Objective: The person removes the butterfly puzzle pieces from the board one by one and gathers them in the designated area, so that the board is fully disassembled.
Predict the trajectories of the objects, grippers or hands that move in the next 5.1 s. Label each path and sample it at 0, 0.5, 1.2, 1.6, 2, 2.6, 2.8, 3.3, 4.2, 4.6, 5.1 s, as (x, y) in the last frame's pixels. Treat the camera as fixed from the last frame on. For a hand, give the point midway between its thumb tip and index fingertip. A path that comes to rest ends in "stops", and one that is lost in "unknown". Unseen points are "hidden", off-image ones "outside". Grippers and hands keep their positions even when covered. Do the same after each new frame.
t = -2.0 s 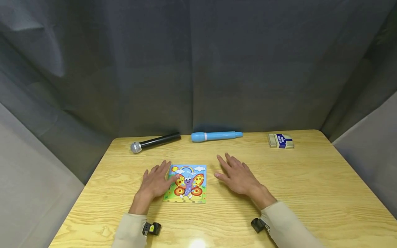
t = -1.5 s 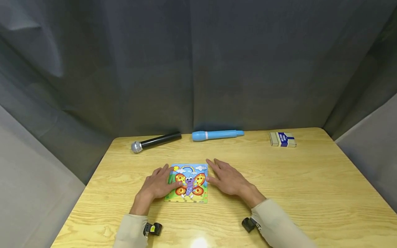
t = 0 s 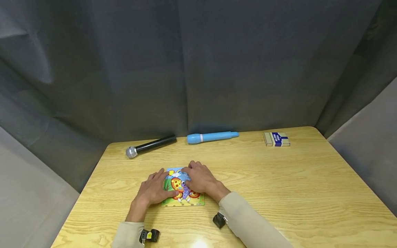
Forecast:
puzzle piece with yellow sun: (174, 174) (174, 174) (173, 174) (173, 174) (172, 175) (172, 174) (172, 174) (172, 173) (173, 173) (176, 172) (187, 171)
right hand: (189, 174) (183, 176) (179, 175) (178, 174) (178, 175) (178, 176) (178, 175) (178, 175) (179, 173) (183, 171) (193, 171)

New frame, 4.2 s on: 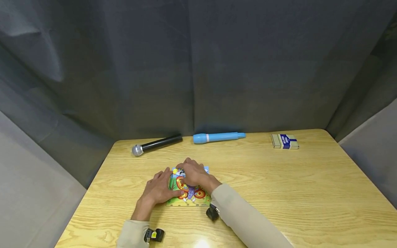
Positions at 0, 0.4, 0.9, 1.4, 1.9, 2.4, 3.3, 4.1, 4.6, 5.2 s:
puzzle piece with yellow sun: (179, 173) (182, 172) (193, 171) (202, 171) (213, 172) (219, 173) (218, 172) hidden hidden (219, 171)
right hand: (184, 173) (188, 171) (198, 171) (208, 170) (220, 170) (225, 171) (223, 168) (207, 171) (201, 173) (195, 173)

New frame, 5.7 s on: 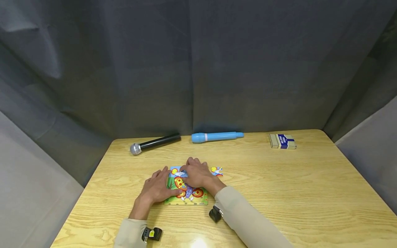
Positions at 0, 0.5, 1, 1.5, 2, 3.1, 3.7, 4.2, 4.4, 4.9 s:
puzzle piece with rainbow: (184, 172) (183, 172) (185, 173) (186, 172) (188, 172) (198, 170) (212, 169) (224, 169) (229, 169) (233, 171)
right hand: (187, 173) (186, 173) (189, 171) (190, 172) (194, 172) (206, 168) (218, 168) (231, 169) (236, 168) (241, 169)

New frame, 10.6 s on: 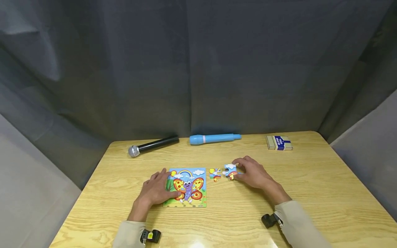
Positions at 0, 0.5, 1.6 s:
puzzle piece with white cloud: (231, 170) (245, 172) (247, 173)
right hand: (238, 169) (252, 171) (248, 171)

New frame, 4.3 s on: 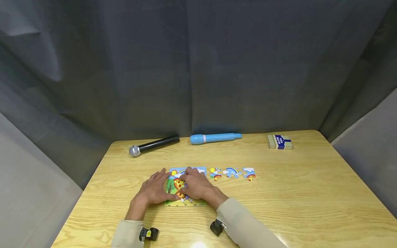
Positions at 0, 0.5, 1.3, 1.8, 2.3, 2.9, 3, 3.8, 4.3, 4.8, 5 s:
puzzle piece with tree and yellow wing: (176, 185) (175, 185) (181, 183) (195, 181) (208, 182) (216, 184) (216, 184) (218, 186) (218, 185) hidden hidden
right hand: (186, 184) (185, 184) (190, 181) (203, 180) (215, 180) (224, 182) (224, 182) (227, 183) (222, 182) (208, 180) (204, 181)

